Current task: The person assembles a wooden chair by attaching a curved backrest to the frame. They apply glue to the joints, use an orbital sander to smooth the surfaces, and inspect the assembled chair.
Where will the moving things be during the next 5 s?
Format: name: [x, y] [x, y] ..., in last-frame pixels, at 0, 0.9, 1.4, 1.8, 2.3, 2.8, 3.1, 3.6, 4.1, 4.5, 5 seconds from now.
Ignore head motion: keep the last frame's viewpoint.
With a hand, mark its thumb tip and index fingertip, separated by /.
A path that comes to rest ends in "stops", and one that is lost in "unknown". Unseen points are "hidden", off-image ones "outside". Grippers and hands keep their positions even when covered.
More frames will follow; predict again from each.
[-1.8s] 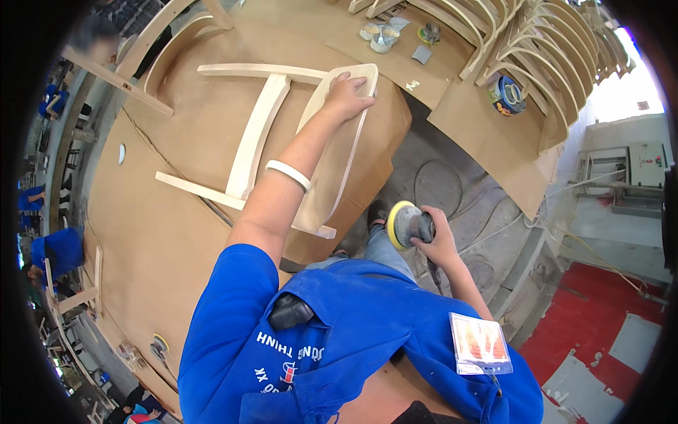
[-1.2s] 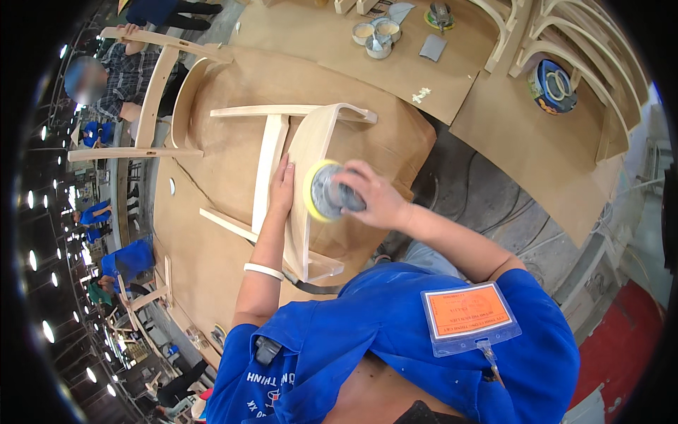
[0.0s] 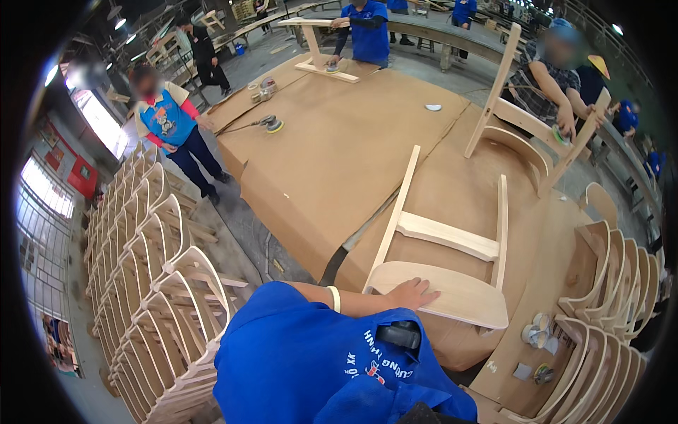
wooden chair frame with curved backrest: [448, 236] [464, 295] [470, 245] [465, 233] [450, 228] [416, 235] [410, 250] [426, 259] [427, 271] [450, 278] [484, 290]
orbital sander with yellow pad: [456, 370] [492, 338] [497, 307] [499, 313] stops
left hand: [415, 305]/[438, 291] [458, 257]/[475, 235] [470, 85]/[467, 56] [469, 73]/[467, 49] [461, 59]/[450, 23] [286, 116]/[305, 97] [294, 140]/[313, 119] [298, 139]/[334, 120] [283, 156]/[318, 135] [256, 157]/[284, 124] [247, 159]/[289, 120]
right hand: [448, 389]/[469, 383] [489, 337]/[506, 326] [493, 305]/[508, 291] [559, 270]/[559, 248] [596, 274]/[586, 237] [580, 311]/[583, 267] [589, 340]/[592, 287] [619, 329]/[616, 281] [609, 351]/[611, 295] [600, 362]/[608, 302] [596, 366]/[598, 303]

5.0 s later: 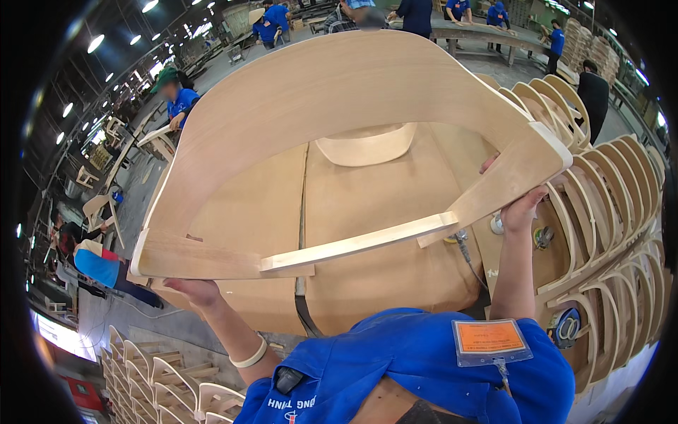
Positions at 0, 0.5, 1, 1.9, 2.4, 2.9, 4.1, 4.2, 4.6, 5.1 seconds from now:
wooden chair frame with curved backrest: [360, 243] [356, 243] [341, 247] [344, 238] [336, 259] [338, 278] [361, 261] stops
orbital sander with yellow pad: [457, 235] [457, 235] [457, 235] [432, 285] [359, 137] [258, 125] [314, 122] [310, 124] [307, 125] [308, 132]
left hand: [161, 285]/[170, 238] [164, 261]/[169, 234] [179, 222]/[187, 208] [197, 192]/[194, 186] [196, 222]/[197, 218] [201, 250]/[198, 244] [191, 264]/[187, 251] stops
right hand: [549, 195]/[501, 153] [535, 181]/[502, 159] [455, 224]/[466, 201] [439, 288]/[432, 264] [369, 168]/[362, 122] [267, 153]/[236, 118] [313, 152]/[297, 111] [311, 155]/[295, 114] [309, 157]/[293, 115] [311, 163]/[293, 124]

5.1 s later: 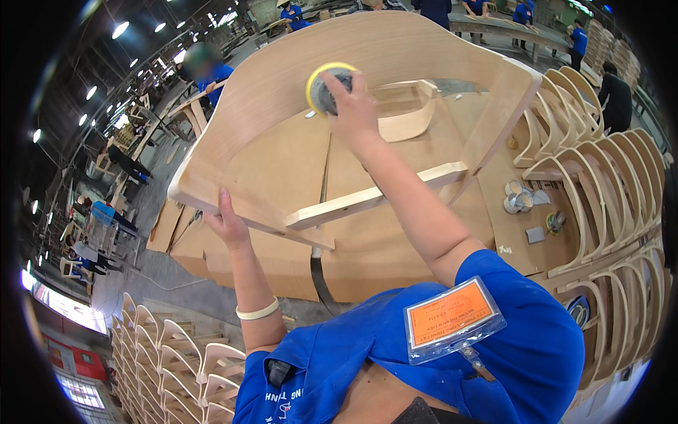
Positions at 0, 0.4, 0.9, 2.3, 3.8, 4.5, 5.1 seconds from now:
wooden chair frame with curved backrest: [376, 195] [377, 194] [377, 196] [358, 203] [364, 192] [360, 188] [360, 199]
orbital sander with yellow pad: [333, 89] [338, 90] [344, 45] [348, 32] [287, 68] [341, 63] [271, 93]
left hand: [221, 190]/[220, 180] [221, 190]/[218, 179] [223, 195]/[220, 185] [234, 187]/[228, 183] [229, 170]/[228, 166] [232, 163]/[228, 160] [230, 174]/[226, 171]
right hand: [334, 111]/[322, 77] [337, 115]/[326, 79] [348, 64]/[335, 31] [366, 39]/[345, 9] [302, 80]/[284, 52] [352, 76]/[342, 43] [285, 105]/[267, 73]

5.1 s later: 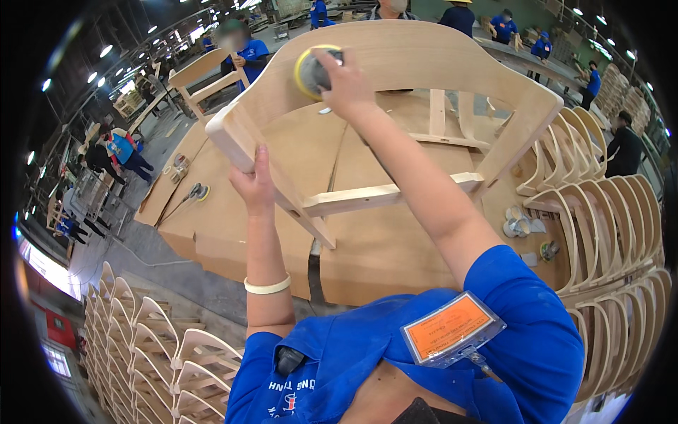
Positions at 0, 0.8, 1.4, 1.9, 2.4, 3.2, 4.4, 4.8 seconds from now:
wooden chair frame with curved backrest: [391, 194] [386, 180] [388, 169] [386, 178] [391, 177] [353, 178] [293, 143] [292, 154]
orbital sander with yellow pad: [320, 71] [379, 106] [488, 258] [473, 222] [469, 226] stops
left hand: [259, 144]/[254, 141] [265, 120]/[264, 121] [249, 117]/[246, 119] [235, 136]/[230, 129] [251, 122]/[247, 118] [210, 139]/[195, 148] [240, 82]/[258, 79] [234, 88]/[255, 83]
right hand: [326, 87]/[317, 51] [389, 119]/[393, 81] [487, 260]/[490, 240] [471, 229]/[472, 210] [465, 200]/[467, 185] [434, 151]/[441, 125] [325, 289]/[335, 233] [318, 296]/[324, 240]

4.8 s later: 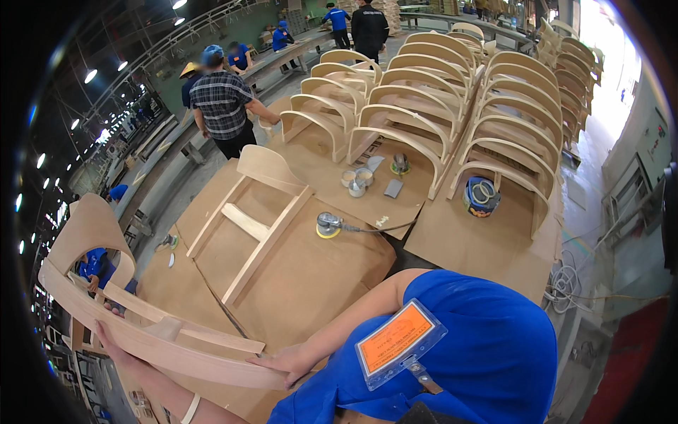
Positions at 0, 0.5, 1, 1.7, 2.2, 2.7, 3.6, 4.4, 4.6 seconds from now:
wooden chair frame with curved backrest: [164, 329] [165, 329] [165, 330] [164, 337] [166, 345] [166, 357] [169, 382] [163, 364] [161, 359]
left hand: [97, 320]/[103, 304] [98, 322]/[105, 306] [98, 323]/[105, 307] [101, 345]/[104, 326] [109, 363]/[111, 340] [118, 373]/[123, 345] [141, 417]/[142, 384] [113, 403]/[116, 401] [115, 385]/[111, 381]
right hand: [290, 389]/[246, 356] [291, 393]/[252, 360] [289, 397]/[250, 369] [270, 374]/[235, 351] [196, 283]/[175, 235] [157, 224]/[143, 169] [125, 238]/[103, 187] [151, 219]/[149, 209] [150, 225]/[146, 217]

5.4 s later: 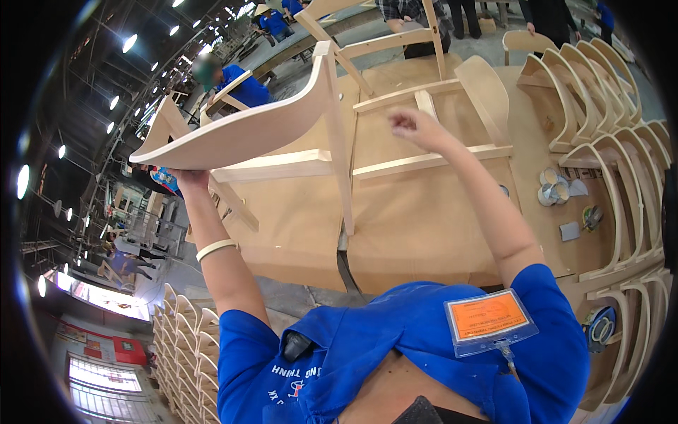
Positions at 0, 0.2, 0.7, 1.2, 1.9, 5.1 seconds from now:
wooden chair frame with curved backrest: [270, 166] [282, 163] [294, 152] [326, 168] [297, 209] [276, 180]
left hand: [158, 163]/[179, 138] [173, 144]/[187, 140] [203, 136]/[204, 142] [238, 78]/[270, 69] [299, 148]/[310, 155] unknown
right hand: [392, 132]/[390, 119] [410, 166]/[407, 156] [430, 151]/[426, 130] [475, 123]/[466, 127] [372, 229]/[372, 227] unknown

